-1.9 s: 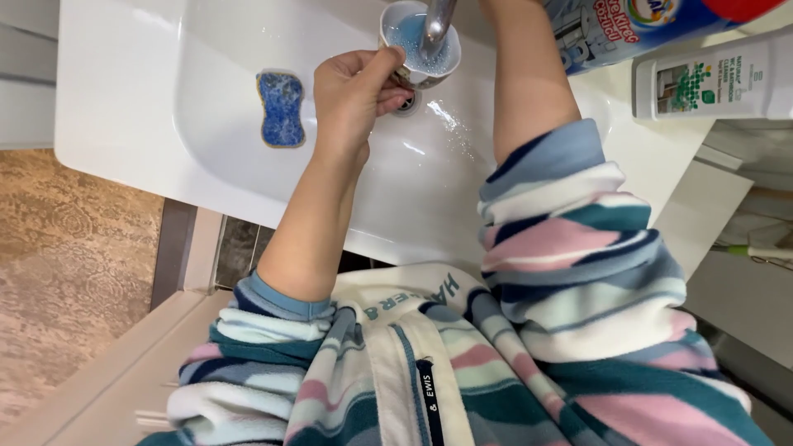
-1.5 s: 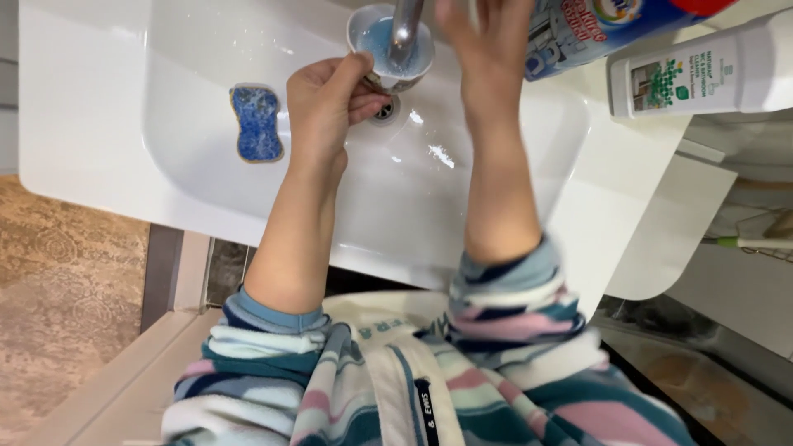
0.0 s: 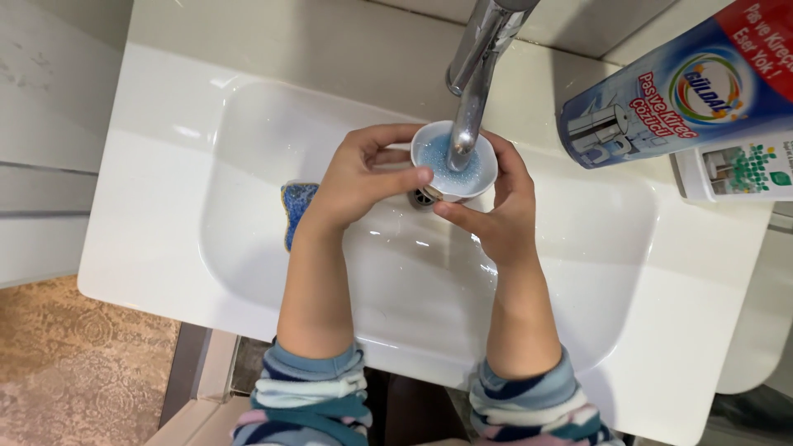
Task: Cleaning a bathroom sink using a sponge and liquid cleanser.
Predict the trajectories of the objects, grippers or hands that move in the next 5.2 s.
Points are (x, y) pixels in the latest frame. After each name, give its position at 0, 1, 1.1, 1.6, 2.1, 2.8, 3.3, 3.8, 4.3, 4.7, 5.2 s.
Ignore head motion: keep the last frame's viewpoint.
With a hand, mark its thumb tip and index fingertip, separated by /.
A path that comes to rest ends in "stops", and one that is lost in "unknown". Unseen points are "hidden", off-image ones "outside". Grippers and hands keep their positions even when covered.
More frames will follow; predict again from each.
left hand: (427, 179)/(431, 134) (426, 207)/(419, 130) (426, 209)/(420, 130) (426, 192)/(421, 132) (431, 188)/(418, 131) (434, 189)/(419, 130) (433, 186)/(420, 131) (434, 185)/(419, 133) (432, 181)/(417, 129) stops
right hand: (436, 209)/(470, 136) (418, 216)/(462, 138) (418, 216)/(465, 140) (559, 172)/(517, 148) (514, 191)/(486, 132) (444, 195)/(498, 118) (485, 198)/(481, 136) (475, 201)/(474, 140) (498, 199)/(506, 158) (596, 184)/(552, 203) (587, 179)/(565, 192)

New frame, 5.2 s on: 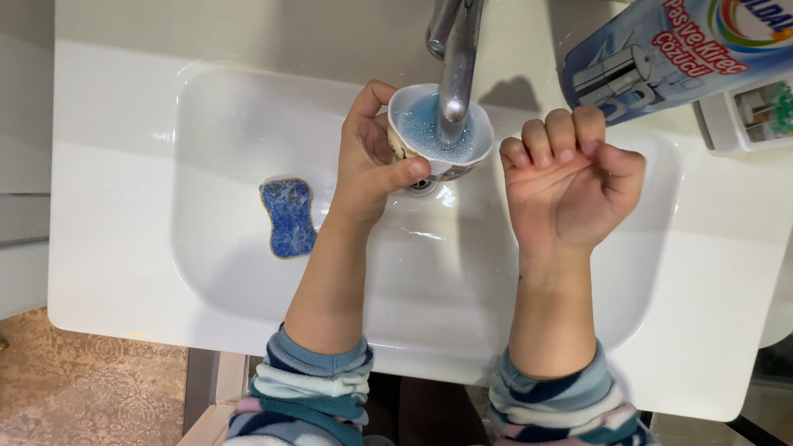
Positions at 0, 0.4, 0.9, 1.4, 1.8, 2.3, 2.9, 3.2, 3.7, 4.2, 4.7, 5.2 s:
right hand: (611, 145)/(585, 163) (507, 169)/(524, 106) (444, 192)/(509, 97) (529, 172)/(578, 119) (597, 153)/(550, 170) (656, 144)/(583, 215) (665, 166)/(584, 252) (669, 166)/(587, 252) (514, 189)/(572, 121) (529, 146)/(551, 124) (524, 143)/(542, 107) (483, 150)/(532, 86)

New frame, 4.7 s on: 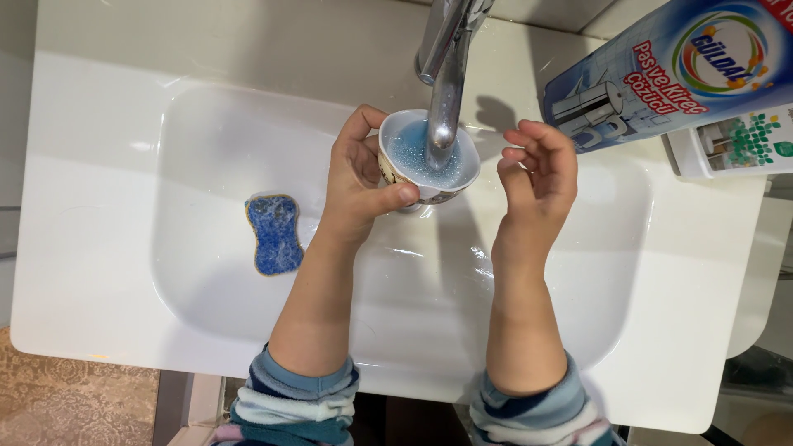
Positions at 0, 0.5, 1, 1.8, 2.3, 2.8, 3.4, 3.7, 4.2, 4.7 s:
right hand: (505, 162)/(522, 129) (467, 167)/(512, 109) (463, 165)/(524, 99) (436, 200)/(495, 114) (437, 198)/(488, 115) (432, 200)/(485, 115) (429, 198)/(484, 116) (430, 199)/(482, 116) (433, 198)/(478, 117) (451, 177)/(492, 113)

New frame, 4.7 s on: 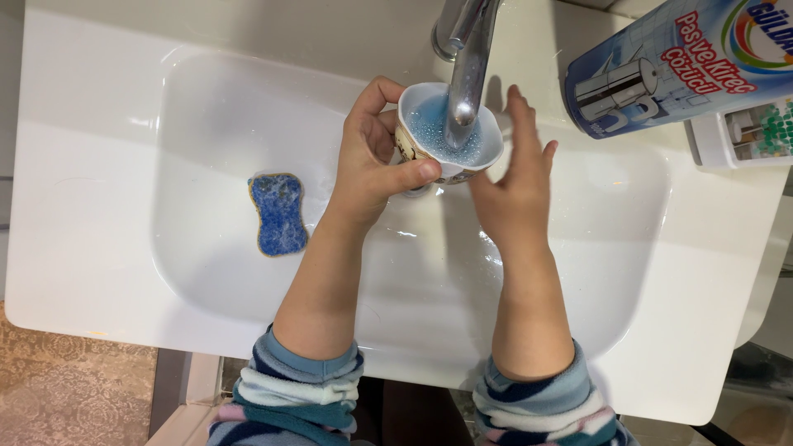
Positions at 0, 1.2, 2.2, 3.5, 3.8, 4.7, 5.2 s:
small white patterned cup: (449, 131) (445, 131) (445, 129) (441, 129) (435, 129) (438, 142) (425, 128)
left hand: (437, 167)/(414, 103) (433, 165)/(411, 102) (434, 164)/(411, 100) (425, 166)/(414, 97) (415, 173)/(412, 92) (415, 193)/(417, 102) (409, 175)/(399, 88)
right hand: (465, 161)/(512, 94) (515, 163)/(525, 95) (518, 162)/(529, 98) stops

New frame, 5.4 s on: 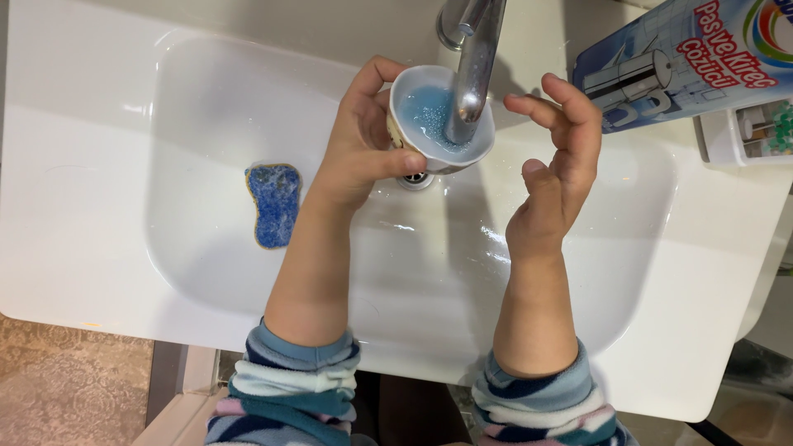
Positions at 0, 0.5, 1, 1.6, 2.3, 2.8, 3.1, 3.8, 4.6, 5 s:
left hand: (425, 163)/(414, 80) (435, 160)/(419, 84) (439, 158)/(426, 90) stops

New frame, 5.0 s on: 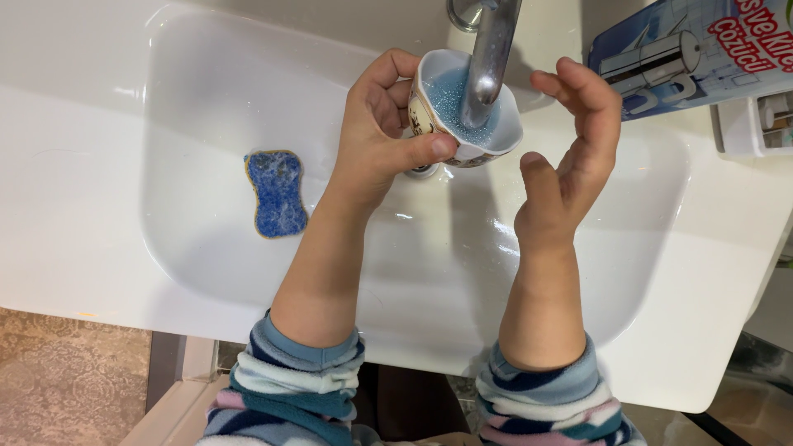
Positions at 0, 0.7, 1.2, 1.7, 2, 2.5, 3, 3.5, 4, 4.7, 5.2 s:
right hand: (529, 164)/(559, 84) (525, 160)/(551, 90) (525, 164)/(546, 92) (524, 162)/(543, 95) stops

